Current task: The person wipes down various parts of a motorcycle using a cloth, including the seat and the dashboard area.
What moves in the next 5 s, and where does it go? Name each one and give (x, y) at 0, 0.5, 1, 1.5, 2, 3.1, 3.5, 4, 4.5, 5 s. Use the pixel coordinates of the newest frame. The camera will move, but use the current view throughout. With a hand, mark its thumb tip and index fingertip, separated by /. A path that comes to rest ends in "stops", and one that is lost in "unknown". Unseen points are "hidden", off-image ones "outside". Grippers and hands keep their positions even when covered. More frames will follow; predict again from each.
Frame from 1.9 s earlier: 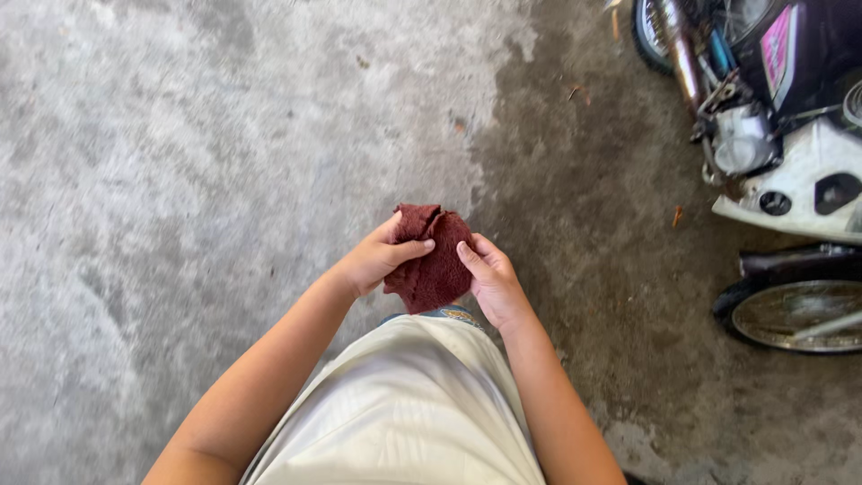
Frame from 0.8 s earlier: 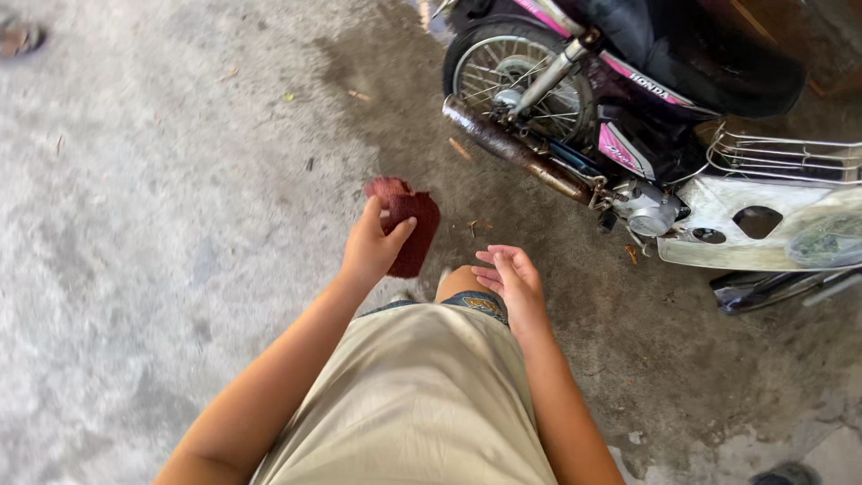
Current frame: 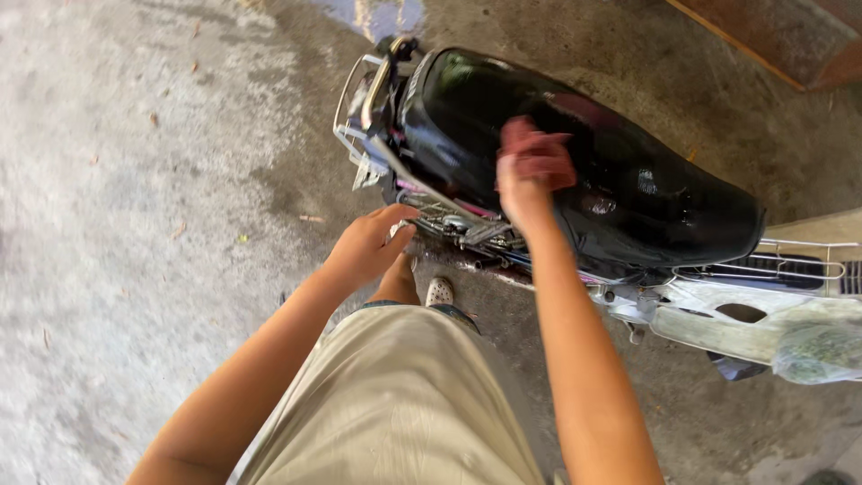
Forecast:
dark red cloth: (537, 155) (619, 193) (542, 150) (679, 192) (588, 161) (678, 217) (678, 216) stops
left hand: (411, 233)/(415, 214) (472, 147)/(483, 111) (487, 144)/(470, 101) (486, 149)/(464, 106) (490, 146)/(468, 102) stops
right hand: (506, 157)/(510, 153) (591, 179)/(625, 167) (490, 170)/(497, 126) (647, 183)/(666, 163) (557, 171)/(567, 136) (643, 222)/(663, 192) stops

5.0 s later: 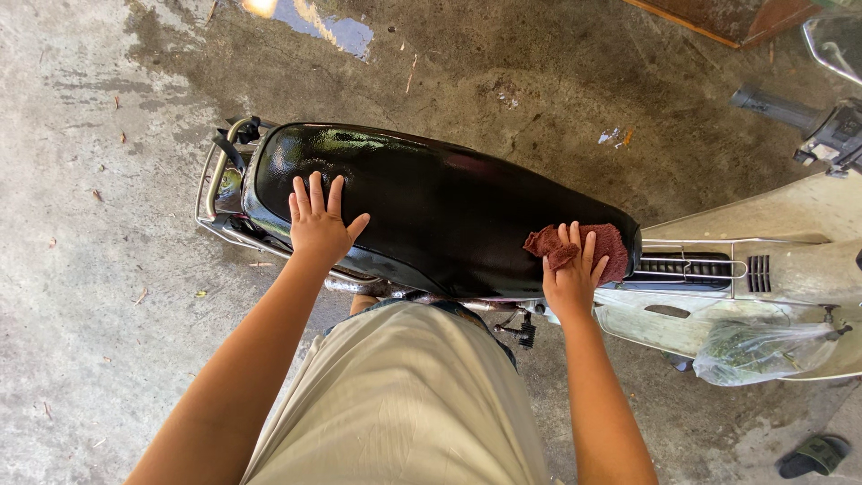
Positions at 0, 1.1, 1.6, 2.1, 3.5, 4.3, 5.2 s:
dark red cloth: (578, 251) (580, 251) (583, 249) (453, 227) (561, 255) (502, 221) (503, 211)
left hand: (367, 216)/(336, 174) (371, 213)/(342, 172) (314, 184)/(309, 179) (319, 194)/(317, 186) (362, 218)/(353, 171) (362, 222)/(353, 177) (345, 224)/(353, 186)
right hand: (545, 259)/(561, 226) (546, 257)/(562, 226) (549, 251)/(568, 223) (407, 239)/(417, 202) (539, 241)/(565, 225) (475, 223)/(496, 192) (472, 217)/(490, 184)

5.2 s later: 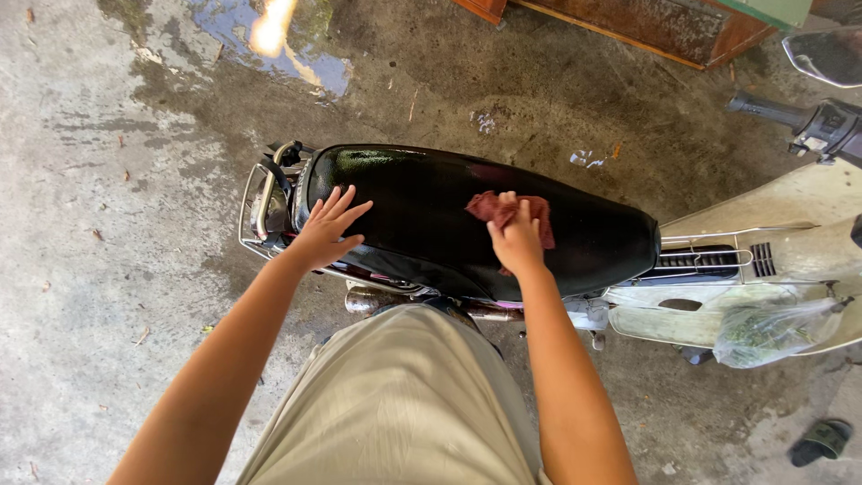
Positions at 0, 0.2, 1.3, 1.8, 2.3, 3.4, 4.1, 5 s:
dark red cloth: (513, 218) (516, 227) (455, 232) (504, 224) (476, 243) (370, 229) (361, 194) (323, 232)
left hand: (364, 239)/(370, 202) (356, 239)/(364, 203) (361, 247)/(366, 209) (361, 248)/(366, 210) (376, 248)/(371, 216) (309, 224)/(309, 202) (386, 210)/(383, 183) (345, 251)/(336, 228)
right hand: (485, 226)/(499, 193) (482, 226)/(502, 198) (424, 249)/(439, 216) (495, 246)/(500, 200) (459, 264)/(472, 218) (396, 253)/(409, 238) (416, 283)/(457, 218) (421, 282)/(462, 218)

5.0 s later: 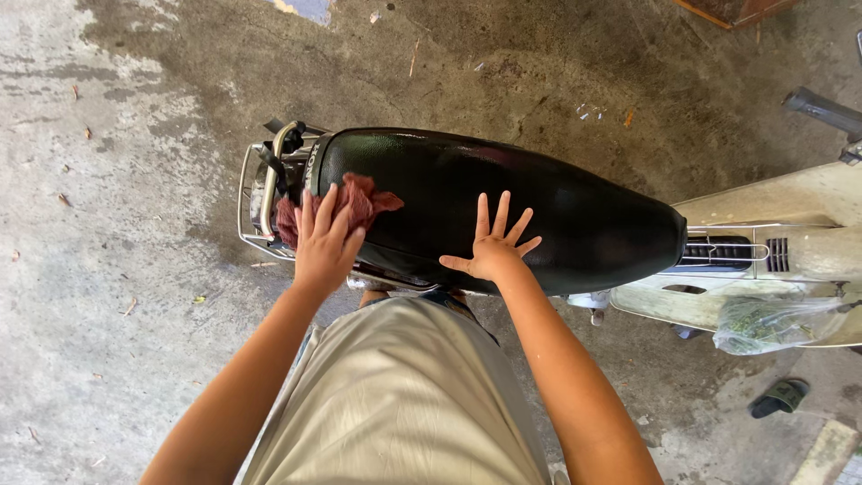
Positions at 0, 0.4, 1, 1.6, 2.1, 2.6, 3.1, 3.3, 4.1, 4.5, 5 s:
dark red cloth: (337, 212) (336, 161) (342, 148) (336, 173) (393, 226) (516, 252) (555, 265) (513, 290) (423, 316) (413, 331) (438, 333)
left hand: (362, 233)/(351, 206) (356, 168)/(344, 144) (352, 158)/(339, 134) (361, 185)/(343, 162) (419, 240)/(411, 226) (512, 256)/(514, 241) (548, 306)/(550, 257) (513, 328)/(522, 276) (427, 328)/(422, 314) (413, 337)/(403, 309) (414, 315)/(408, 301)
right hand: (440, 265)/(486, 196) (441, 267)/(487, 197) (444, 265)/(488, 191) (452, 259)/(497, 186) (498, 277)/(497, 218) (530, 271)/(519, 237) (559, 276)/(526, 251) (528, 284)/(503, 264) (441, 345)/(472, 304) (416, 347)/(451, 339) (446, 351)/(480, 337)

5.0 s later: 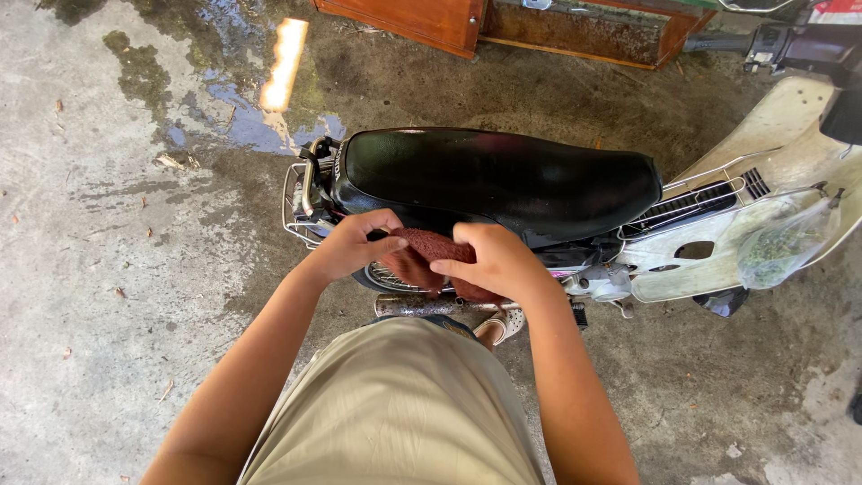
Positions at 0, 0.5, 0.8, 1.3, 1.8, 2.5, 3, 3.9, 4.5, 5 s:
dark red cloth: (431, 259) (414, 234) (435, 237) (429, 262) (418, 259) (476, 291) (559, 361) outside outside outside
left hand: (407, 245)/(403, 239) (406, 241)/(401, 224) (405, 253)/(402, 232) (411, 264)/(438, 227) (431, 261)/(424, 245) (482, 280)/(479, 265) (553, 371)/(575, 327) outside outside outside
right hand: (439, 269)/(468, 256) (425, 244)/(445, 234) (452, 230)/(472, 229) (442, 265)/(444, 247) (456, 274)/(461, 240) (496, 310)/(506, 306) (576, 396)/(559, 349) outside outside outside

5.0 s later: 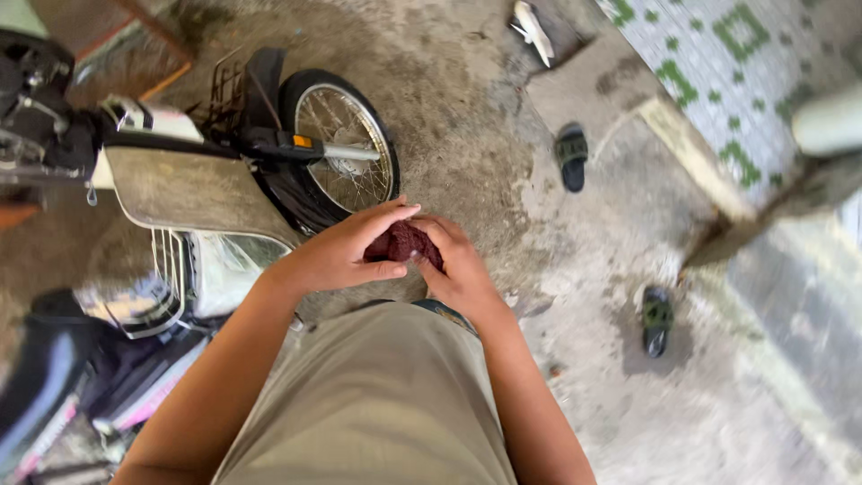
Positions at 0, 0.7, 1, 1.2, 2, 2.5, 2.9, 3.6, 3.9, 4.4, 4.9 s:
dark red cloth: (407, 245) (339, 76) (302, 19) (282, 7) (152, 3) (65, 152) (52, 146) (95, 134) (144, 130) (110, 132) (91, 135)
left hand: (404, 269)/(416, 207) (324, 62)/(309, 72) (296, 8)/(281, 17) (292, 2)/outside (44, 209)/(10, 222) (95, 167)/(43, 166) (93, 168)/(38, 163) (92, 175)/(42, 169) (89, 171)/(41, 165) (86, 172)/(37, 164) (82, 172)/(34, 165)
right hand: (420, 259)/(413, 225) (365, 80)/(366, 68) (342, 13)/(342, 32) outside/(284, 36) (165, 1)/outside (85, 137)/(62, 136) (73, 139)/(69, 137) (121, 133)/(95, 122) (171, 128)/(145, 116) (135, 128)/(112, 112) (116, 128)/(82, 123)

